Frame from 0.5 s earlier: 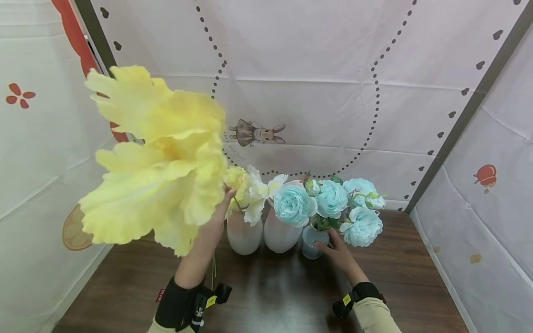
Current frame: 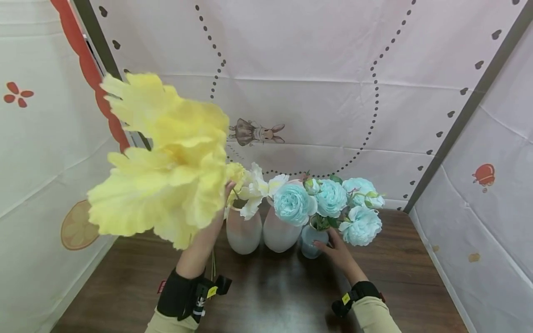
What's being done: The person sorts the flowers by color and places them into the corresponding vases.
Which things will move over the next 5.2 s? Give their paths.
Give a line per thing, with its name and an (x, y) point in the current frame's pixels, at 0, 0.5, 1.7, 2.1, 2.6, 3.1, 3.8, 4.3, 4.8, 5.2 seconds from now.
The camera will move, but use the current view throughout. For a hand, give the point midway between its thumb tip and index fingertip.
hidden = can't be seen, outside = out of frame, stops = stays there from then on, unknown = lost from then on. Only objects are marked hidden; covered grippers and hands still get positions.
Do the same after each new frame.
yellow iris flower: hidden (209, 156) (234, 216) stops
white iris flower: (202, 203) (202, 203) (202, 203) (202, 203) (202, 203) (202, 204) (204, 203) (203, 200) (195, 188) (177, 180)

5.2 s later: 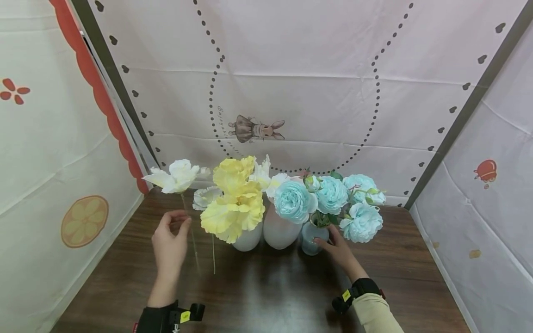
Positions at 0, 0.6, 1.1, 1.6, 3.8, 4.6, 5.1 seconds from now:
white iris flower: (177, 178) (163, 173) (177, 186) (195, 189) hidden (254, 166) hidden
left hand: (178, 215) (170, 208) (182, 209) (196, 217) unknown

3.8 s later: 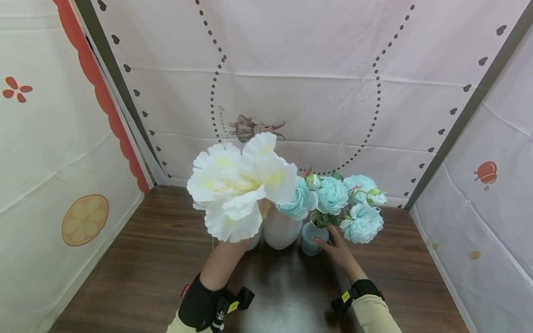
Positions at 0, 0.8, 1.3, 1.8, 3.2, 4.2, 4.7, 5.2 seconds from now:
white iris flower: hidden (255, 167) hidden hidden (266, 176) stops
white iris flower: (205, 198) (205, 198) hidden hidden hidden hidden (190, 186) (188, 181)

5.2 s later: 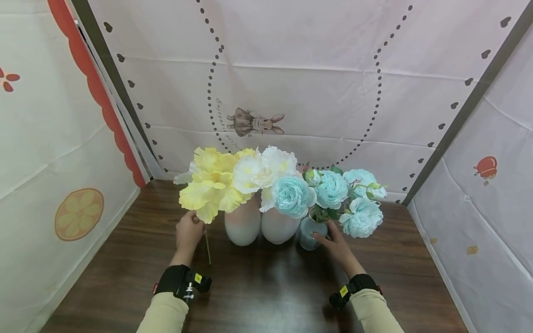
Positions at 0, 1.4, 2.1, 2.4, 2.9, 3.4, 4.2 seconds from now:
white iris flower: (185, 176) (174, 154) (157, 134) (152, 125) (148, 112) (161, 105) (227, 105)
left hand: (191, 216) (178, 201) (167, 190) (164, 185) (162, 183) (176, 184) (222, 189)

